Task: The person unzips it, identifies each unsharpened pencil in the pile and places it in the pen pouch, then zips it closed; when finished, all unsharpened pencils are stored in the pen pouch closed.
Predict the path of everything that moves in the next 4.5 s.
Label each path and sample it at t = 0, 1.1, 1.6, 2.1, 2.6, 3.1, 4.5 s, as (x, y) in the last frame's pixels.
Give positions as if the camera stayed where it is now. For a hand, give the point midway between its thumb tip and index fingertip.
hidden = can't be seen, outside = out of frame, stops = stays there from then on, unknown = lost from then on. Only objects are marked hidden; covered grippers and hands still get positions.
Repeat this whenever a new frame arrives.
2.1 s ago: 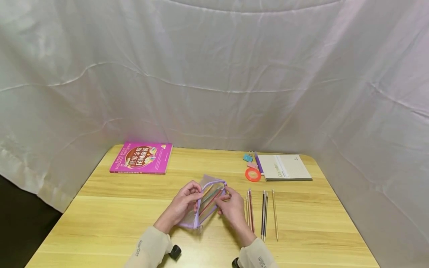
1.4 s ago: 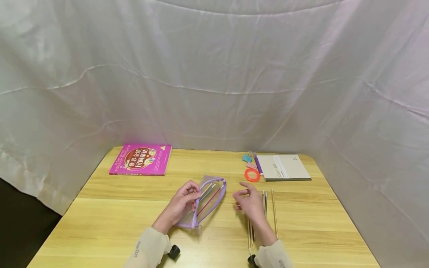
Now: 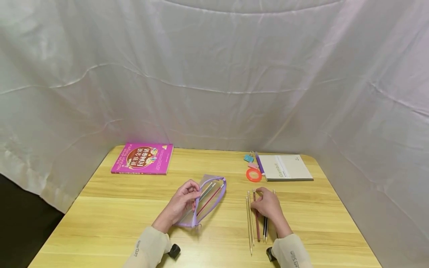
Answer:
red striped unsharpened pencil: (257, 216) (253, 213) (252, 208) (251, 206) (235, 199) (218, 203) (210, 206)
right hand: (257, 197) (257, 193) (255, 190) (255, 187) (242, 182) (231, 185) (216, 198)

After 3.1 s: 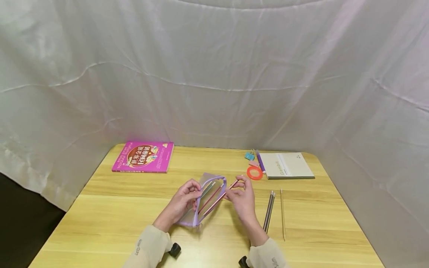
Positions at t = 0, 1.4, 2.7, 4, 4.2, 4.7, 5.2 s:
red striped unsharpened pencil: (219, 201) (210, 204) (208, 203) hidden hidden hidden hidden
left hand: (202, 191) (205, 194) (202, 194) (191, 225) (189, 222) (188, 218) (189, 215)
right hand: (232, 183) (216, 196) (227, 186) (227, 185) (229, 184) (231, 186) (210, 205)

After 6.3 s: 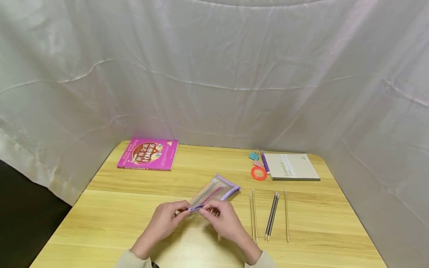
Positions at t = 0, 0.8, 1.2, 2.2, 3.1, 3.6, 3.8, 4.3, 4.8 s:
clear mesh pen pouch with purple zipper: (213, 195) (205, 195) (207, 195) (206, 194) (207, 195) (207, 188) (207, 184) (208, 179) hidden
left hand: (194, 213) (178, 211) (178, 212) (177, 210) (182, 200) (183, 189) (184, 184) (185, 180) unknown
right hand: (200, 213) (240, 188) (244, 188) (241, 190) (242, 195) (237, 195) (237, 192) (235, 189) unknown

